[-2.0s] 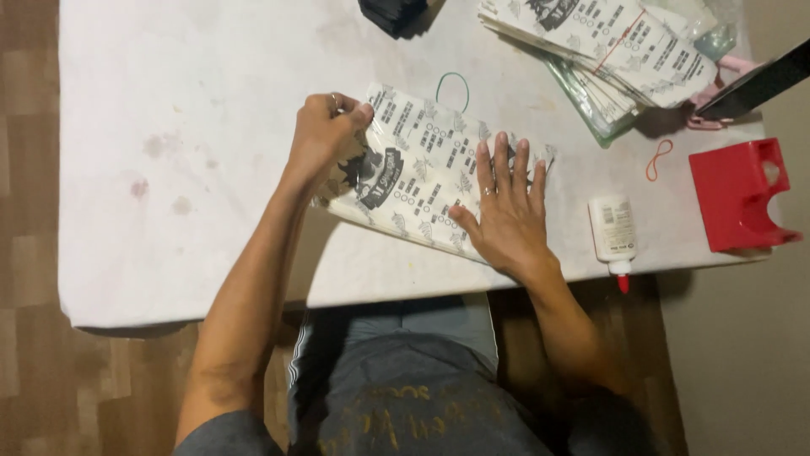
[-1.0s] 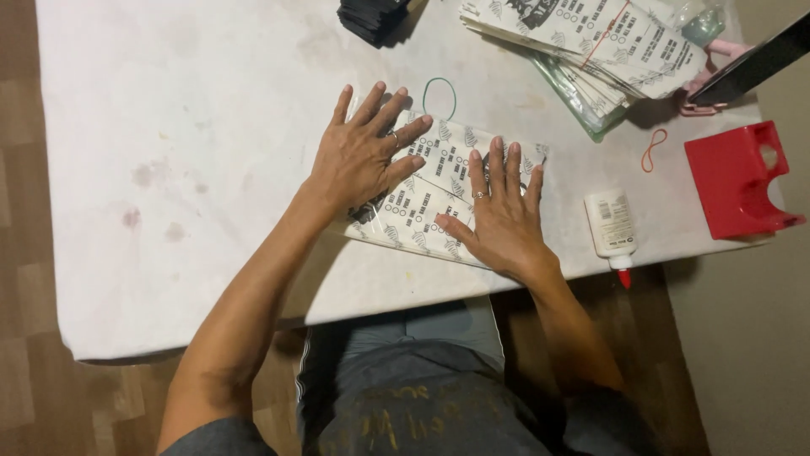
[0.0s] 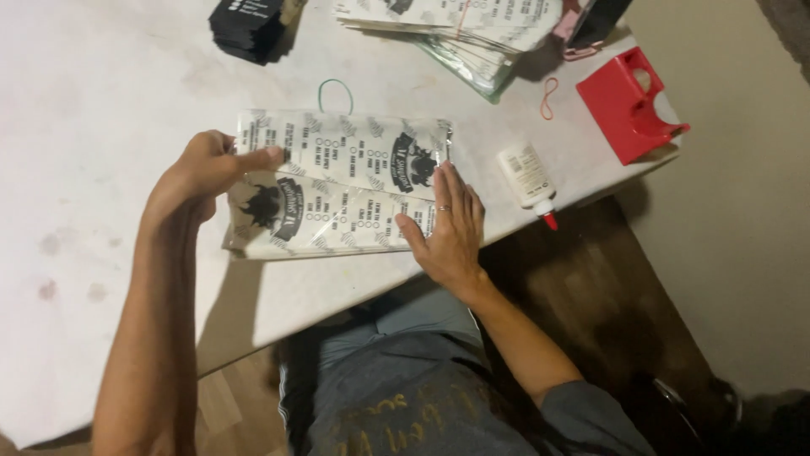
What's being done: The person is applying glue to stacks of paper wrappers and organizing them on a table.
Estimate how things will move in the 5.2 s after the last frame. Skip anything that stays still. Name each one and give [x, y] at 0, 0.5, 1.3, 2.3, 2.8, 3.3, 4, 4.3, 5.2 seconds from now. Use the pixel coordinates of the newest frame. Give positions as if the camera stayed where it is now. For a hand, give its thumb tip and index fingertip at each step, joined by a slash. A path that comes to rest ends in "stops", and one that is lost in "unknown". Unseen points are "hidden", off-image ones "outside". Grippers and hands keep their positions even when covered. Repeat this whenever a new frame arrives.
plastic-wrapped stack of printed paper wrappers: [339, 185] [378, 123] [377, 129] [377, 129] [371, 125] [362, 136] [356, 145] [352, 150] [379, 144]
small piece of clear tape: hidden hidden [671, 125] [710, 158] [688, 164] hidden hidden hidden hidden
left hand: [275, 156]/[246, 158] [370, 110]/[347, 28] [378, 121]/[347, 73] [363, 121]/[339, 77] [367, 124]/[342, 90] [369, 91]/[364, 94] [380, 99]/[332, 60] [350, 104]/[314, 64] [352, 105]/[334, 135]
right hand: [397, 219]/[437, 172] [643, 121]/[654, 121] [675, 123]/[678, 125] [712, 167]/[720, 168] [701, 168]/[698, 162] [692, 76]/[674, 81] [480, 22]/[475, 53] [452, 11]/[461, 34] [449, 44]/[410, 12]

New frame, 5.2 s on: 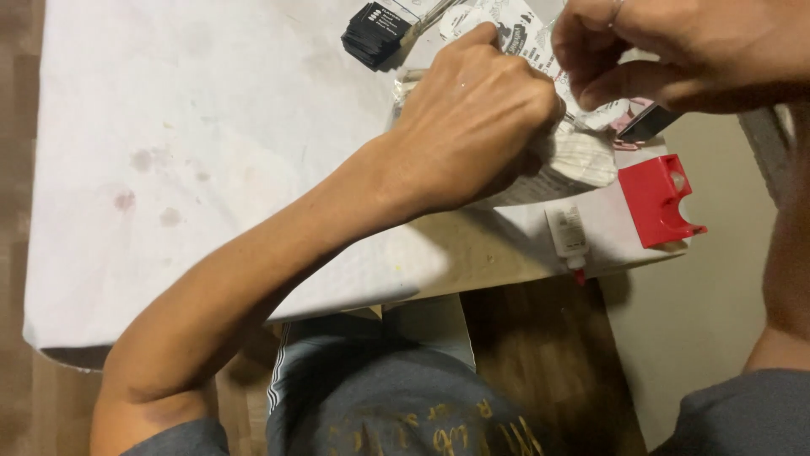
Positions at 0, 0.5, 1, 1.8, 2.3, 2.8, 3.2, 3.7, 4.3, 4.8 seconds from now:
plastic-wrapped stack of printed paper wrappers: [525, 158] [519, 151] [493, 124] [472, 143] [502, 105] [497, 139] [477, 153] [473, 147] [484, 137] [485, 122]
left hand: [506, 123]/[499, 140] [520, 101]/[553, 33] unknown
right hand: [590, 102]/[570, 70] [556, 78]/[563, 87] [565, 119]/[591, 85] [509, 99]/[531, 84] [549, 85]/[576, 12] [510, 109]/[565, 67] [520, 131]/[580, 66] [504, 131]/[601, 13] [545, 130]/[587, 72] [490, 149]/[519, 107]

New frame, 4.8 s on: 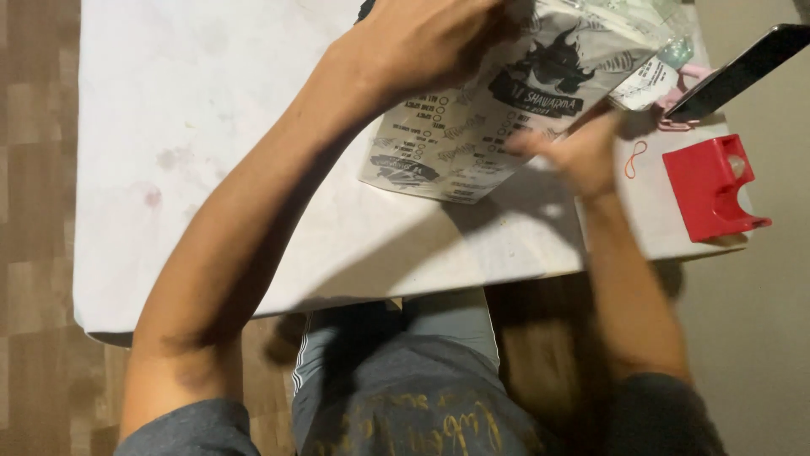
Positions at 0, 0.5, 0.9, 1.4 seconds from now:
left hand: [498, 34]/[476, 43] [488, 21]/[486, 24] [488, 35]/[494, 5] [523, 68]/[516, 18]
right hand: [498, 141]/[532, 93] [480, 151]/[492, 144] [508, 129]/[521, 148] [619, 66]/[644, 55]

